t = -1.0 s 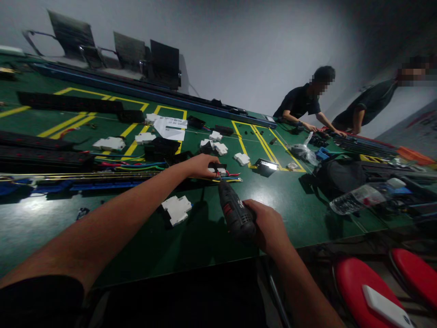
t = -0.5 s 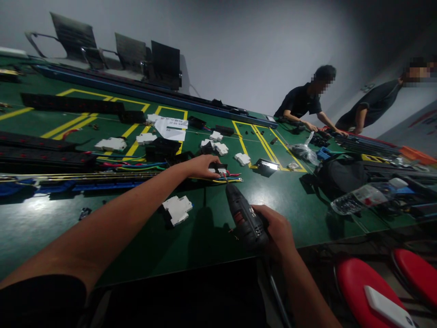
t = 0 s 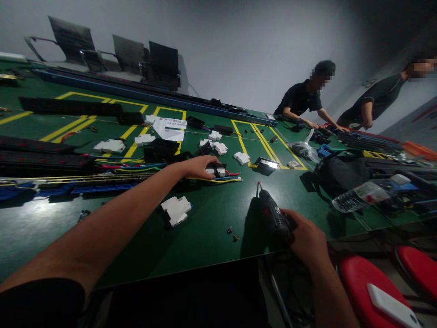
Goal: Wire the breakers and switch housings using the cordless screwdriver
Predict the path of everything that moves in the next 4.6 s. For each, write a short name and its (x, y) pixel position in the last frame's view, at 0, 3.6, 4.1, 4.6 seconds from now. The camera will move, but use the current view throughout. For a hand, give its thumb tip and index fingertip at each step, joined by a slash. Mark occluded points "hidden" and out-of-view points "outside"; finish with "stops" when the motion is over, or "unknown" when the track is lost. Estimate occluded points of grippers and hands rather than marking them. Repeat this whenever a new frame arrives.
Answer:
black cordless screwdriver: (274, 217) (319, 224) (315, 223) (317, 220)

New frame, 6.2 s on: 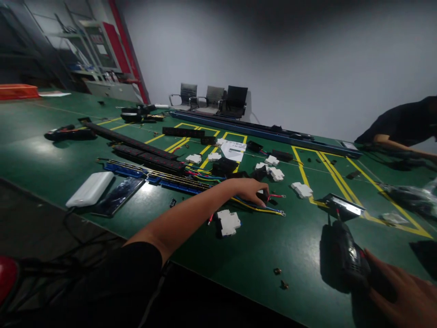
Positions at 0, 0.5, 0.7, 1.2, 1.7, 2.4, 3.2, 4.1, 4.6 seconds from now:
black terminal end housing: (341, 207) (341, 207) (341, 207) (341, 207) (341, 207) (341, 207) (341, 207) (338, 191) (336, 206)
breaker in black switch housing with red wires: (262, 196) (253, 197) (251, 194) (244, 193) (244, 193) (244, 193) (244, 193) (244, 199) (245, 199)
left hand: (265, 206)/(268, 196) (251, 207)/(257, 195) (250, 205)/(256, 194) (229, 195)/(229, 194) (210, 216)/(212, 214) (209, 214)/(208, 213) (247, 200)/(247, 186) (241, 204)/(245, 194) (241, 204)/(246, 194)

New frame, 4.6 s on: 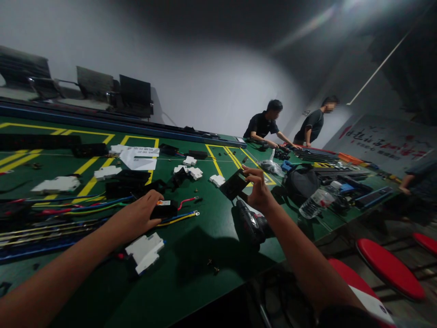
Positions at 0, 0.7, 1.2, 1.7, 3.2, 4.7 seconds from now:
black terminal end housing: (234, 185) (232, 195) (231, 198) (218, 208) (216, 207) (212, 209)
left hand: (160, 218)/(164, 204) (161, 217)/(163, 202) (160, 217)/(163, 202) (160, 218)/(162, 202) (169, 220)/(163, 209) (189, 211)/(183, 214)
right hand: (240, 190)/(245, 181) (238, 201)/(242, 193) (237, 205)/(239, 195) (224, 203)/(216, 201) (214, 200)/(211, 200) (223, 212)/(208, 199)

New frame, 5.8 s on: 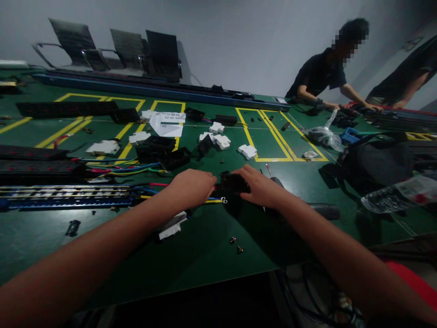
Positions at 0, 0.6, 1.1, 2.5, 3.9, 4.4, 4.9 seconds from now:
black cordless screwdriver: (281, 196) (281, 196) (281, 196) hidden hidden (332, 229) (324, 201)
right hand: (242, 192)/(232, 176) (232, 162)/(224, 158) (223, 161)/(223, 161) unknown

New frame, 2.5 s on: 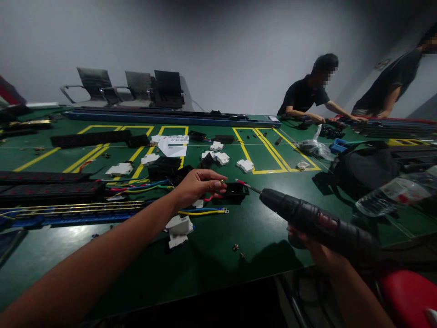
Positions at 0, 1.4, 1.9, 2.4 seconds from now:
black cordless screwdriver: hidden hidden (310, 222) (306, 201)
left hand: (223, 184)/(225, 180) (223, 194)/(226, 190) (224, 193)/(230, 182) (221, 196)/(214, 191)

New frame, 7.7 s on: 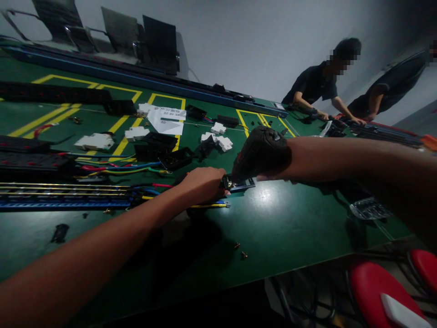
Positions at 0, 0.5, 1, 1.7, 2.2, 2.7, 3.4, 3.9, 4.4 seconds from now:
black cordless screwdriver: (259, 152) (257, 157) (260, 159) (257, 147) (299, 204) (285, 209) (281, 205) stops
blue wire with ring terminal: (215, 202) (215, 202) (215, 202) (215, 202) (215, 202) (215, 202) (221, 191) (220, 186) (219, 185)
left hand: (227, 192)/(221, 180) (229, 194)/(223, 181) (229, 194)/(223, 181) (232, 198)/(226, 180) (222, 197)/(220, 196) (213, 204)/(214, 198) (219, 194)/(215, 196) (220, 190)/(212, 191) (218, 189)/(216, 187)
right hand: (259, 176)/(259, 170) (264, 183)/(263, 173) (266, 184)/(270, 178) (268, 170)/(276, 162) (309, 218)/(304, 197) (302, 225)/(291, 198) (239, 193)/(233, 180) (244, 192)/(237, 177) (244, 191)/(237, 177)

